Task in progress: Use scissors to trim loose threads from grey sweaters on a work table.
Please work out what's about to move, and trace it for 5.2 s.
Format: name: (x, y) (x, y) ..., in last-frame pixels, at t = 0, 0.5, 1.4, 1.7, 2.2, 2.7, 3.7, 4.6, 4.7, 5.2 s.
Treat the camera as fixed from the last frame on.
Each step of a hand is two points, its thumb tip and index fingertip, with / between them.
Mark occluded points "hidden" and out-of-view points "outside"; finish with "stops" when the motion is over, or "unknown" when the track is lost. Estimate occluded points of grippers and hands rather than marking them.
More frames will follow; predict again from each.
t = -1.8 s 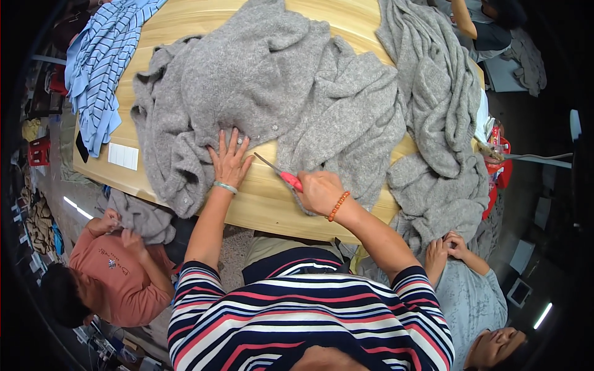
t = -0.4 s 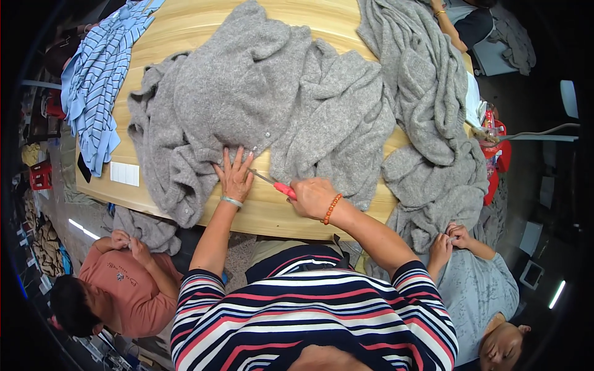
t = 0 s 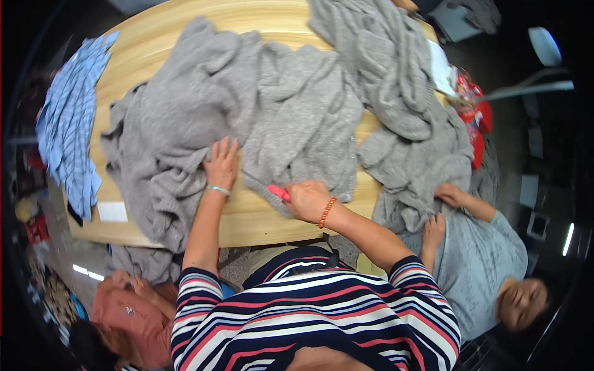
red-handled thread trimming tool: (274, 189) (355, 189) (364, 216) (364, 221) (369, 216) (369, 183) (287, 123) (387, 122) (396, 109) (346, 78)
grey knit sweater: (200, 97) (186, 84) (187, 107) stops
grey knit sweater: (302, 121) (302, 121) (299, 125) (301, 125) (309, 129) (290, 110) (297, 129) (306, 137) (310, 131) (294, 131)
left hand: (233, 160)/(233, 142) (139, 140)/(136, 135) (342, 171)/(346, 154) (342, 170)/(345, 154) (310, 165)/(307, 143) (211, 116)/(204, 91) (304, 205)/(293, 186) (301, 208)/(294, 190) (293, 204)/(287, 190) (256, 181)/(252, 173)
right hand: (290, 198)/(294, 193) (351, 201)/(356, 198) (366, 226)/(369, 226) (365, 232)/(369, 232) (366, 225)/(370, 221) (365, 197)/(370, 191) (292, 138)/(300, 126) (376, 139)/(379, 137) (381, 123)/(384, 125) (338, 94)/(348, 88)

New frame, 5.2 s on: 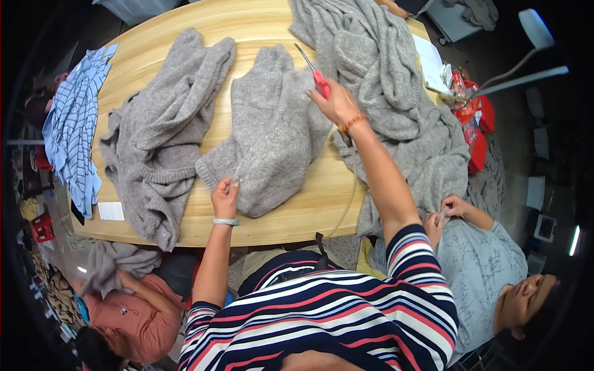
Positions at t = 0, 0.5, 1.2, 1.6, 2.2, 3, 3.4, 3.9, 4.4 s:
red-handled thread trimming tool: (318, 78) (325, 169) (291, 183) (292, 184) (305, 175) (302, 171) (295, 188) (294, 196) (277, 204)
left hand: (237, 184)/(234, 176) (301, 169)/(304, 145) (296, 173)/(302, 149) (292, 174)/(299, 152) (267, 138)/(264, 135) (250, 142)/(253, 143) (248, 162)/(248, 157) (230, 165)/(232, 162) (236, 170)/(237, 170)
right hand: (309, 94)/(322, 88) (325, 180)/(334, 173) (299, 196)/(309, 192) (297, 196)/(304, 186) (309, 188)/(317, 181) (305, 185)/(312, 177) (301, 202)/(307, 193) (298, 208)/(304, 200) (285, 216)/(295, 211)

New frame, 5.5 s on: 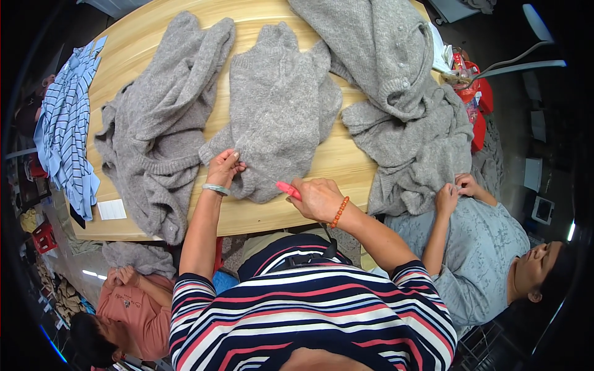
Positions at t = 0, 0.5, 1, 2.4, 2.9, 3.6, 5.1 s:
red-handled thread trimming tool: (282, 186) (288, 204) (308, 182) (376, 161) (413, 174) (362, 163) (346, 181)
grey knit sweater: (277, 113) (272, 114) (272, 109) (158, 107) stops
grey knit sweater: (376, 48) (376, 48) (376, 48) (376, 48) (384, 29) (276, 83) (281, 116)
left hand: (237, 153)/(240, 152) (239, 167)/(239, 167) (269, 150)/(252, 114) (231, 100)/(219, 68) (364, 86)/(365, 73) (249, 186)/(234, 160) (299, 223)/(309, 194)
right hand: (291, 198)/(300, 192) (296, 213)/(304, 207) (312, 195)/(319, 188) (370, 170)/(376, 165) (407, 181)/(410, 175) (357, 175)/(361, 167) (343, 193)/(348, 185)

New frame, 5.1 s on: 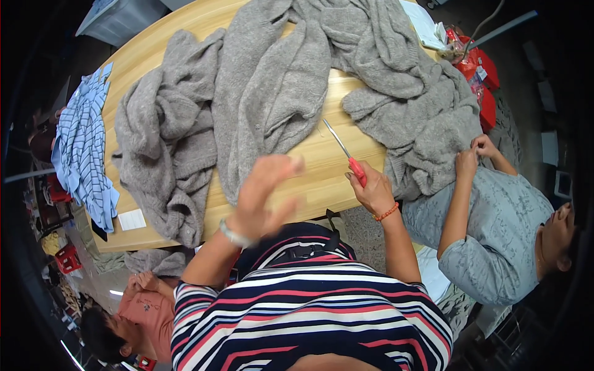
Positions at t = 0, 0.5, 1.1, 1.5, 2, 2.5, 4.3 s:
red-handled thread trimming tool: (353, 163) (319, 162) (322, 148) (321, 173) (319, 189) (317, 197) (355, 158)
grey knit sweater: (267, 97) (265, 89) (274, 91) (272, 92) (272, 92) hidden (223, 83)
left hand: (301, 200)/(302, 165) (259, 142)/(258, 123) (286, 127)/(288, 109) (284, 128)/(285, 108) (276, 172)/(279, 149) unknown
right hand: (351, 176)/(355, 167) (322, 172)/(328, 165) (326, 160)/(336, 158) (325, 184)/(333, 179) (326, 198)/(333, 194) (324, 207)/(332, 204) (353, 169)/(360, 166)

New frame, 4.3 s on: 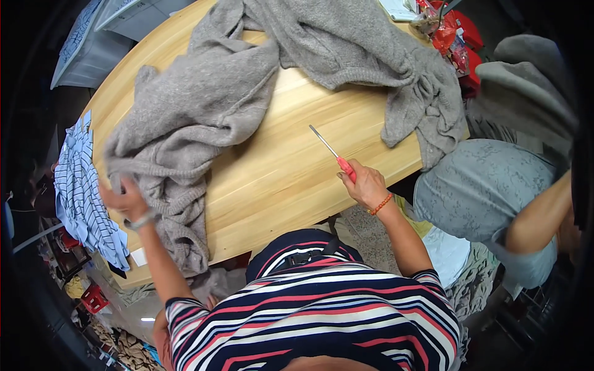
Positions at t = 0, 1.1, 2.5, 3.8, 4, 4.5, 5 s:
red-handled thread trimming tool: (342, 162) (313, 134) (347, 174) (336, 180) (339, 179) (335, 155) (339, 180)
grey knit sweater: (195, 111) (251, 134) (237, 126) (234, 118) (238, 114) (237, 114) (233, 116)
left hand: (130, 176)/(112, 175) (191, 175)/(191, 171) (313, 178)/(296, 161) (292, 135)/(287, 135) (291, 136)/(291, 134) (291, 127)/(288, 130) (280, 131)/(275, 125)
right hand: (341, 175)/(348, 169) (313, 145)/(319, 141) (348, 186)/(354, 177) (342, 192)/(349, 185) (343, 193)/(349, 186) (340, 168)/(347, 165) (342, 194)/(348, 187)

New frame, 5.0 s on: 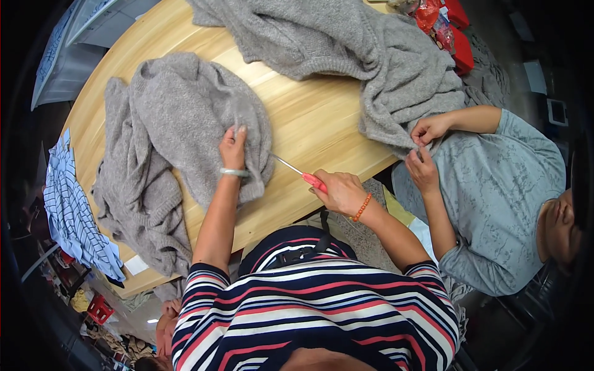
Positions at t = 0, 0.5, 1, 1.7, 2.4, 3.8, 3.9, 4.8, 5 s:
red-handled thread trimming tool: (309, 178) (302, 213) (294, 221) (310, 184) (306, 163) (316, 162) (315, 163) (292, 207) (247, 212)
grey knit sweater: (200, 121) (204, 125) (205, 127) (200, 125) (115, 170) stops
grey knit sweater: (297, 35) (297, 35) (297, 35) (297, 35) (297, 35) (222, 88) (223, 86) (226, 114) (216, 118)
left hand: (247, 131)/(242, 125) (253, 166)/(249, 158) (246, 161)/(246, 155) (242, 181)/(229, 160) (102, 225)/(88, 224) (244, 203)/(233, 187) (249, 201)/(236, 182) (213, 207)/(204, 206) (214, 195)/(215, 192)
right hand: (313, 192)/(320, 185) (312, 218)/(318, 211) (303, 227)/(311, 220) (311, 199)/(317, 188) (318, 178)/(324, 169) (317, 173)/(323, 165) (315, 175)/(320, 166) (299, 214)/(295, 202) (261, 214)/(256, 204)

